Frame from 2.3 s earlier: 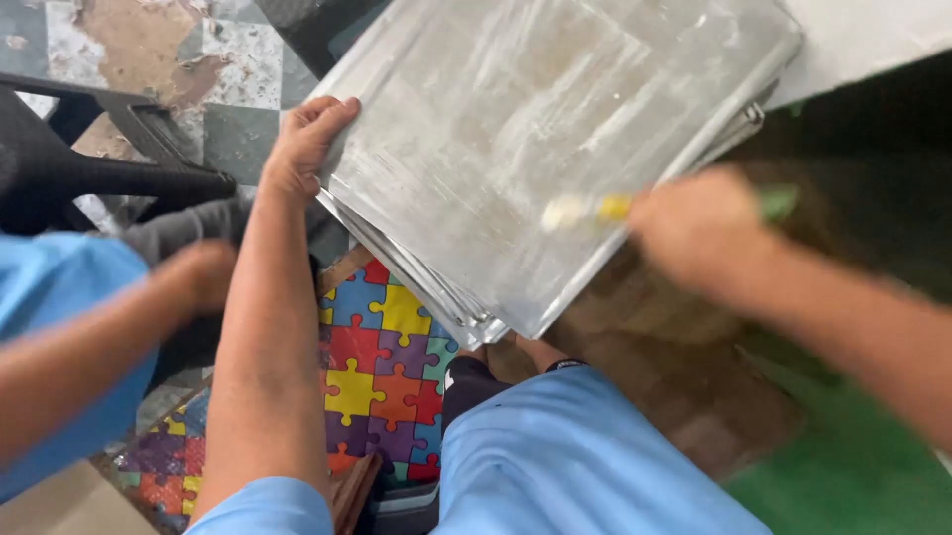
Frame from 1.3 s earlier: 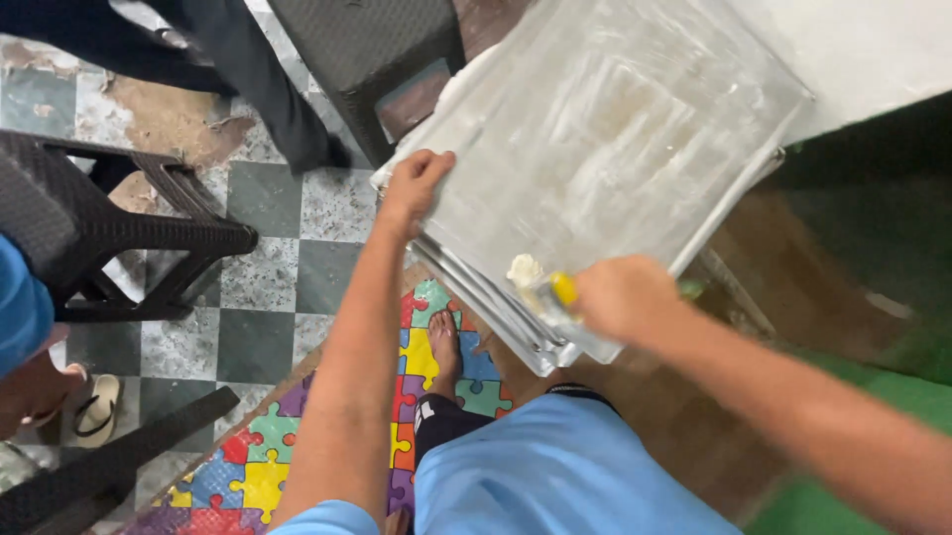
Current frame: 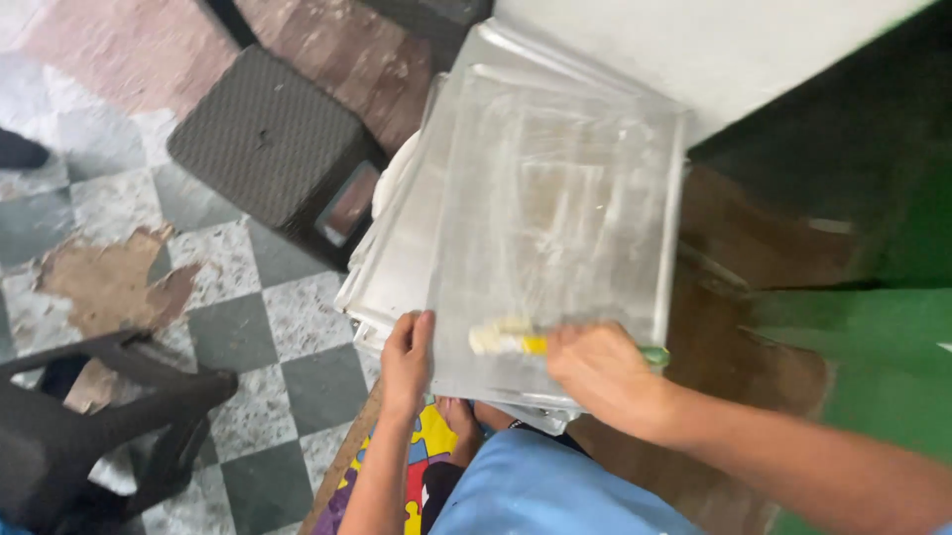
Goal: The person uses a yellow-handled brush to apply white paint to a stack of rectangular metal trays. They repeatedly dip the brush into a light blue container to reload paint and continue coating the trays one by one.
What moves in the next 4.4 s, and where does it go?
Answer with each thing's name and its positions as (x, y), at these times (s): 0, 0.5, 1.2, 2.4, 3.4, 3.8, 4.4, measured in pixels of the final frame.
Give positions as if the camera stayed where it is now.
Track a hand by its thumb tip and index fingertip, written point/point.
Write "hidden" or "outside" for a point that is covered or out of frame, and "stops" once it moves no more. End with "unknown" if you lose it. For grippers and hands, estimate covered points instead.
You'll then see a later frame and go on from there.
yellow-handled paintbrush: (531, 343) (677, 156) (588, 326) (538, 203) (730, 301) (712, 363) (693, 429)
metal tray with brownish stain: (556, 238) (550, 233) (539, 228) (545, 241) (446, 263) (84, 153) (258, 122)
left hand: (426, 314)/(430, 329) (423, 320)/(427, 333) (421, 315)/(424, 317) (417, 320)/(414, 319) (274, 372)/(274, 344) (5, 292)/outside (257, 225)/(259, 233)
right hand: (568, 356)/(566, 366) (697, 176)/(698, 162) (606, 362)/(616, 372) (569, 217)/(574, 230) (731, 324)/(735, 359) unknown

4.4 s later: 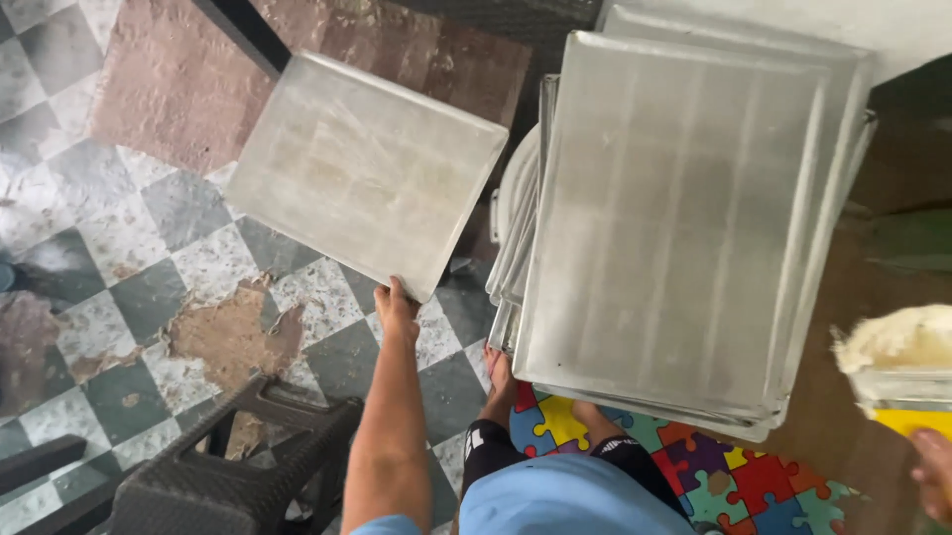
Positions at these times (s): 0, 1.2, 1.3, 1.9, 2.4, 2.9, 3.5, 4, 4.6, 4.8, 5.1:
yellow-handled paintbrush: (915, 409) (691, 242) (682, 162) (622, 155) (659, 337) (719, 83) (806, 240) (803, 300) (715, 377) (845, 339) (829, 373)
rectangular metal tray: (672, 223) (688, 214) (684, 216) (692, 227) (688, 237) (685, 232) (681, 235) (671, 225) stops
left hand: (393, 274)/(390, 279) (578, 311)/(567, 319) (572, 309)/(565, 319) (563, 316)/(560, 332) (561, 319)/(550, 328) (571, 311)/(555, 338) (566, 315)/(562, 339) (563, 313)/(554, 331) (559, 313)/(552, 327) stops
right hand: (903, 428)/(905, 420) (730, 238)/(736, 248) (714, 150)/(730, 168) (653, 167)/(662, 178) (709, 321)/(703, 325) (747, 87)/(752, 82) (855, 257)/(860, 271) (845, 325)/(851, 321) (735, 395)/(752, 407) (852, 355)/(881, 369) (867, 392)/(847, 370)

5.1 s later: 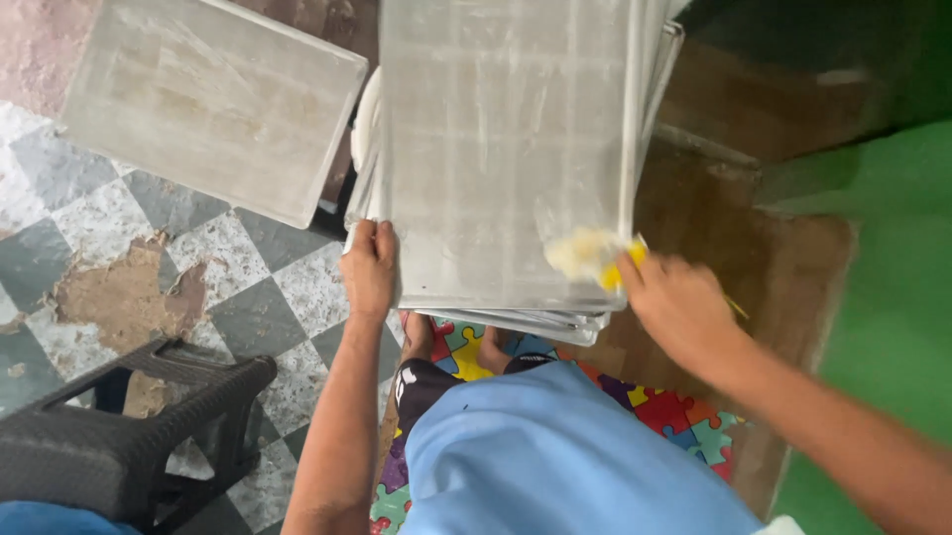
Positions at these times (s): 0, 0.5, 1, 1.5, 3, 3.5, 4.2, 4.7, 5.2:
yellow-handled paintbrush: (620, 265) (476, 279) (434, 159) (594, 267) (505, 266) (422, 40) outside (616, 202) (593, 271)
left hand: (385, 223)/(384, 234) (387, 224)/(392, 229) (346, 211)/(395, 240) (397, 240)/(399, 245) (392, 235)/(398, 222) (383, 231)/(391, 214) (403, 233)/(402, 223) (402, 230)/(398, 221) (398, 231)/(394, 220)
right hand: (650, 279)/(635, 260) (493, 290)/(492, 275) (466, 164)/(475, 168) (600, 273)/(623, 274) (550, 254)/(542, 246) (469, 75)/(462, 83) (614, 2)/outside (629, 217)/(651, 229) (608, 284)/(623, 294)

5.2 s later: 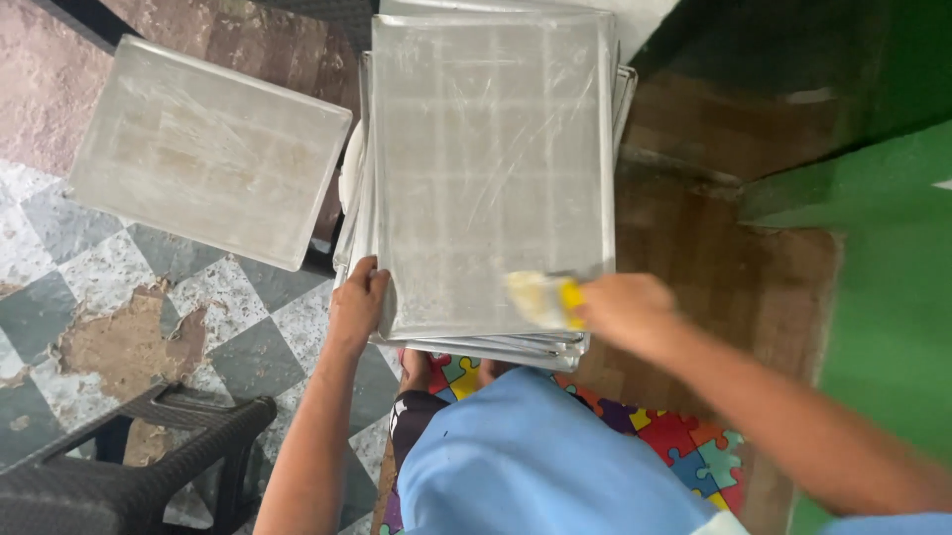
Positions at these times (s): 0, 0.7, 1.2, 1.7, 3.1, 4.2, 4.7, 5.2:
yellow-handled paintbrush: (567, 302) (630, 224) (586, 235) (571, 244) outside (532, 274) (489, 234) (419, 84)
rectangular metal tray: (495, 175) (428, 248) (145, 166) (222, 171) (209, 165) stops
left hand: (381, 272)/(379, 262) (285, 375)/(281, 351) (126, 279)/(110, 274) (242, 262)/(259, 263) outside (367, 246)/(353, 231) (366, 260)/(352, 245) (357, 272)/(353, 252)
right hand: (581, 314)/(598, 322) (640, 242)/(647, 263) (593, 258)/(607, 300) (567, 263)/(574, 287) outside (564, 279)/(546, 265) (521, 236)/(523, 230) (459, 130)/(458, 124)

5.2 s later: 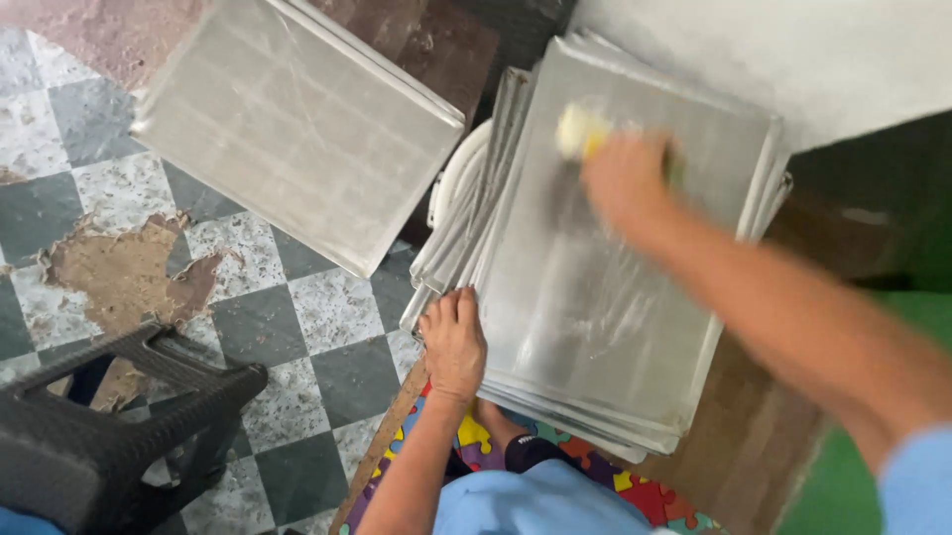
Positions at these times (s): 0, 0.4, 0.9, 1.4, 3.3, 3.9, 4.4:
yellow-handled paintbrush: (595, 141) (556, 102) (573, 306) (714, 110) (626, 311) (663, 351) (669, 344)
left hand: (468, 314)/(469, 291) (461, 312)/(464, 290) (467, 307)/(467, 274) (476, 301)/(476, 267) (459, 332)/(444, 329) (444, 361)/(442, 355) (463, 361)/(458, 356)
right hand: (623, 202)/(620, 193) (578, 102)/(574, 114) (619, 318)/(621, 326) (717, 114)/(743, 123) (633, 309)/(636, 314) (675, 365)/(699, 373) (713, 373)/(701, 377)

